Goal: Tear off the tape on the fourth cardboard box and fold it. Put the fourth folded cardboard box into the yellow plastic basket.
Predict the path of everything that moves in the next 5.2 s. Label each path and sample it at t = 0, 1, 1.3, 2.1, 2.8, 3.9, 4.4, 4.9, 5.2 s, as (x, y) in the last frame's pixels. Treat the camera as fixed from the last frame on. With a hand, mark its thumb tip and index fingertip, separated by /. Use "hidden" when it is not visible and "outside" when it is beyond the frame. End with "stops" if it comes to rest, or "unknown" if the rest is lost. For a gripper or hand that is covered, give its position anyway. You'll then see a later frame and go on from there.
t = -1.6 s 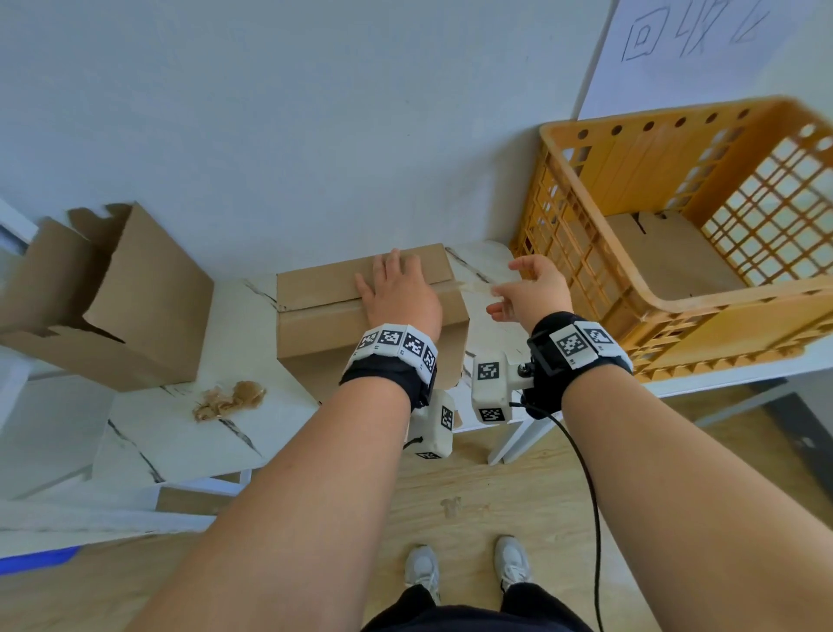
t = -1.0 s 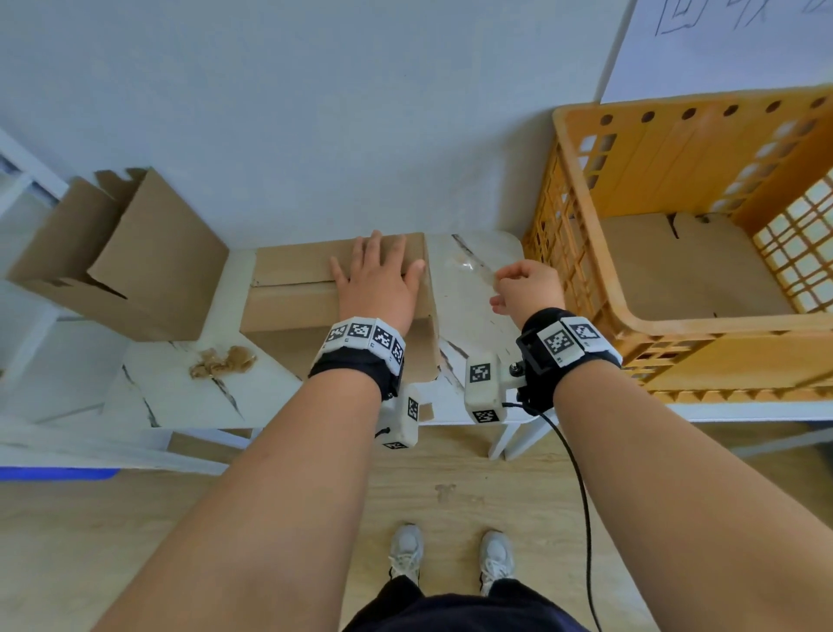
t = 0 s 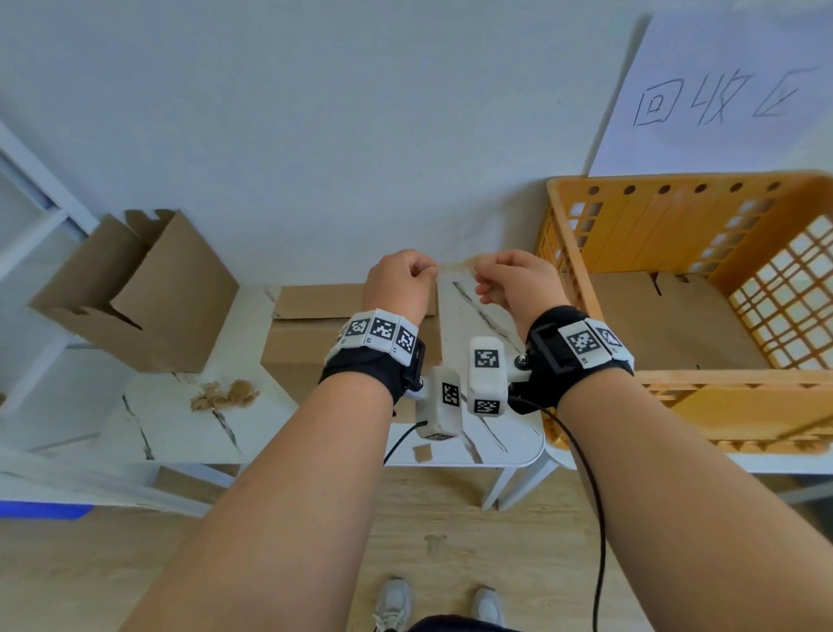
strip of clear tape: (456, 266) (357, 269) (232, 275) (192, 382) (222, 390) hidden hidden hidden hidden
crumpled wad of brown tape: (224, 396) (224, 396) (224, 396) (224, 396) (222, 395) (181, 413) stops
left hand: (431, 265)/(438, 269) (343, 277)/(344, 270) (225, 276)/(227, 273) (178, 392)/(182, 384) (200, 389)/(216, 388) (140, 411)/(166, 393) (128, 384)/(158, 371) (159, 315)/(183, 309) (268, 309)/(270, 292)
right hand: (480, 270)/(482, 273) (370, 262)/(366, 264) (244, 271)/(235, 273) (206, 377)/(202, 380) (240, 388)/(243, 391) (211, 415)/(202, 399) (213, 371)/(206, 360) (258, 288)/(246, 268) (375, 301)/(368, 279)

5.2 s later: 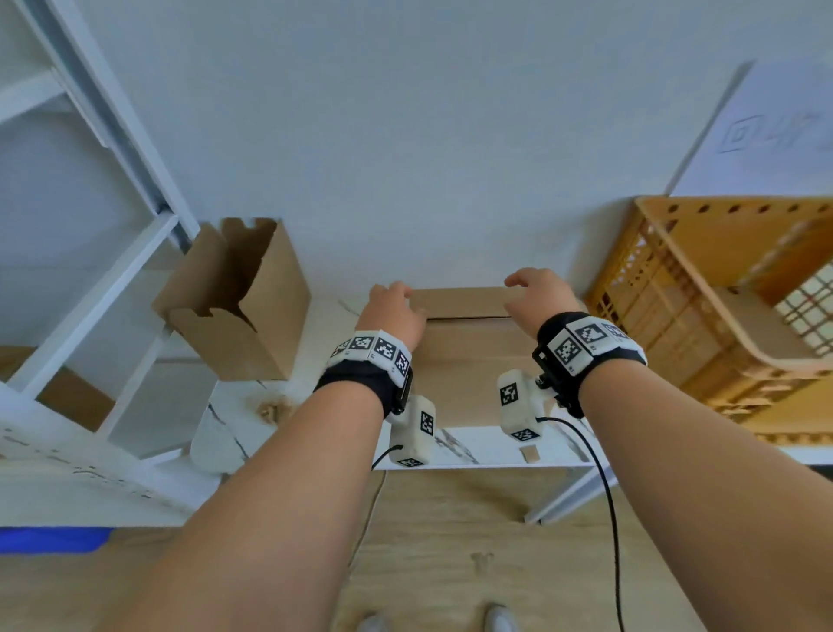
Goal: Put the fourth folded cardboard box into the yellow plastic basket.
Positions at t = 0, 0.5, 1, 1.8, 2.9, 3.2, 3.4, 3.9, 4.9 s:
brown cardboard box: (462, 352) (547, 346) (550, 327) (532, 329) (518, 348) (514, 343) (517, 343) (503, 337) (491, 323)
left hand: (417, 308)/(409, 294) (459, 326)/(417, 307) (465, 325)/(460, 311) (496, 327)/(456, 322) (457, 338)/(495, 328) (462, 338)/(485, 327) (478, 342)/(506, 343) (502, 392)/(507, 355) (499, 363)/(508, 321)
right hand: (518, 301)/(503, 282) (524, 321)/(518, 290) (515, 314)/(548, 310) (545, 345)/(546, 305) (537, 282)/(535, 303) (531, 333)/(559, 307) (532, 348)/(540, 341) (532, 338)/(537, 341) (528, 363)/(519, 356)

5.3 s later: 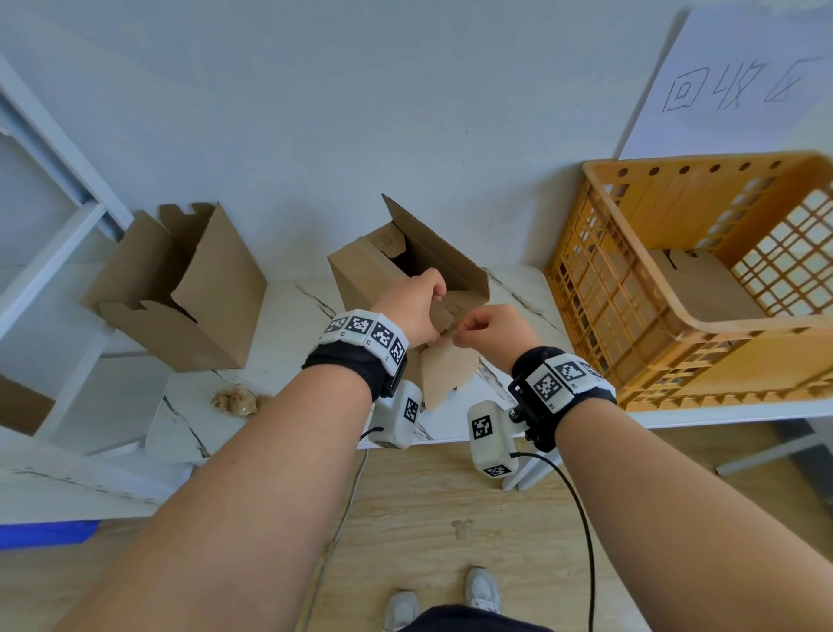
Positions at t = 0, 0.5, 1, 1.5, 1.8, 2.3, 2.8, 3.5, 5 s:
brown cardboard box: (410, 300) (415, 307) (410, 306) (418, 306) (419, 307) (432, 326) (478, 343) stops
thin strip of clear tape: (449, 334) (440, 303) (398, 227) (405, 241) (402, 252) (374, 254) (372, 283) (388, 277) (377, 273)
left hand: (436, 337)/(442, 293) (427, 332)/(365, 280) (393, 297)/(380, 283) (380, 281)/(363, 277) (372, 266)/(364, 239) (367, 281)/(358, 272) (374, 323)/(371, 322) (381, 293)/(389, 297) (339, 276)/(342, 264)
right hand: (457, 337)/(457, 342) (449, 303)/(444, 310) (419, 200)/(413, 201) (419, 236)/(409, 244) (396, 273)/(415, 271) (399, 240)/(389, 247) (375, 230)/(372, 234) (400, 241)/(397, 245) (407, 277)/(404, 279)

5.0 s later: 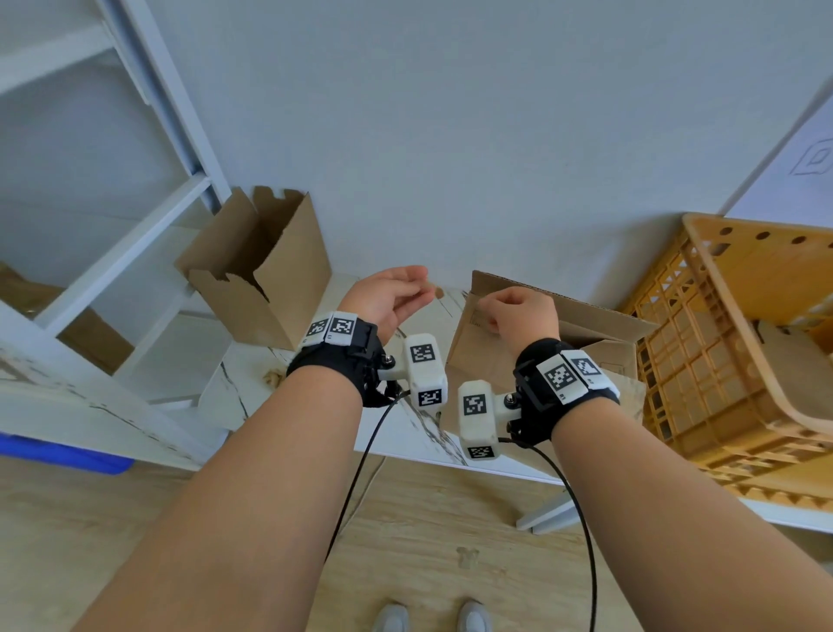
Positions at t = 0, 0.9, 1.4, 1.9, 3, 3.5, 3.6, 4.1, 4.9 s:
crumpled wad of brown tape: (275, 379) (275, 379) (275, 379) hidden (295, 394) (287, 386) (281, 381) (290, 387) (290, 387)
thin strip of clear tape: (456, 292) (464, 302) (473, 305) (389, 308) (293, 376) hidden hidden hidden hidden
left hand: (419, 288)/(424, 277) (462, 291)/(458, 291) (472, 305)/(471, 300) (392, 305)/(385, 305) (281, 379)/(291, 381) (263, 374)/(277, 371) (256, 371)/(269, 366) (264, 344)/(282, 341) (458, 314)/(477, 302)
right hand: (483, 301)/(480, 303) (468, 306)/(467, 305) (478, 303)/(480, 289) (442, 303)/(435, 292) (315, 386)/(303, 387) (308, 389)/(301, 383) (306, 382)/(298, 374) (339, 343)/(322, 337) (555, 308)/(528, 308)

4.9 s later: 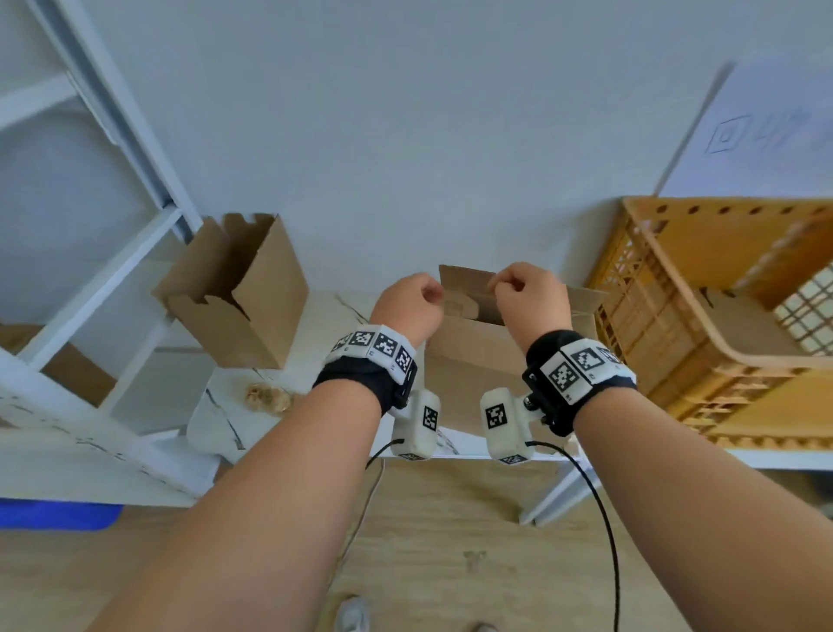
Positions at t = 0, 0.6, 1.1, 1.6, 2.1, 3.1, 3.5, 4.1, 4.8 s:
brown cardboard box: (488, 352) (490, 347) (481, 349) (473, 349) (475, 323) (446, 363) (456, 378) (454, 387) (453, 391)
left hand: (425, 303)/(442, 291) (433, 338)/(440, 302) (425, 320)/(405, 313) (428, 336)/(388, 300) (409, 283)/(397, 268) (386, 386)/(338, 370) (425, 420)/(433, 384) (430, 427)/(449, 407) (393, 423)/(366, 397)
right hand: (510, 286)/(487, 289) (554, 339)/(536, 314) (535, 332)/(540, 343) (515, 345)/(560, 321) (519, 342)/(577, 309) (532, 403)/(501, 366) (502, 441)/(489, 417) (523, 430)/(493, 403) (502, 428)/(538, 390)

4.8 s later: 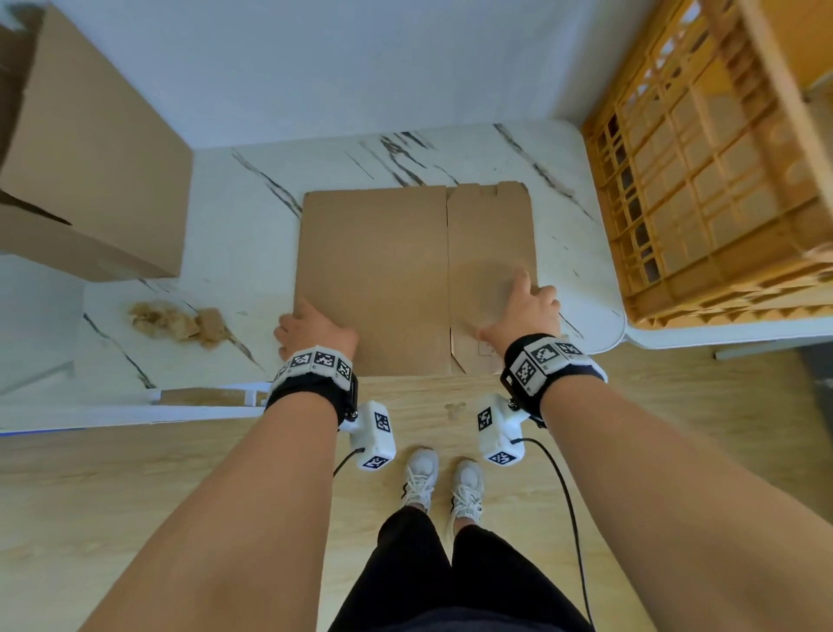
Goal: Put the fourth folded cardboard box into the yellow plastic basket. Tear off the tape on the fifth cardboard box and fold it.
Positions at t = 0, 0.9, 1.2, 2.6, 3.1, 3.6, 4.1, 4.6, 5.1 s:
brown cardboard box: (416, 279) outside outside hidden hidden (815, 152) (815, 152) hidden hidden
left hand: (338, 337)/(299, 305) (445, 79)/(388, 106) outside/(647, 25) unknown
right hand: (477, 329)/(525, 274) outside outside unknown

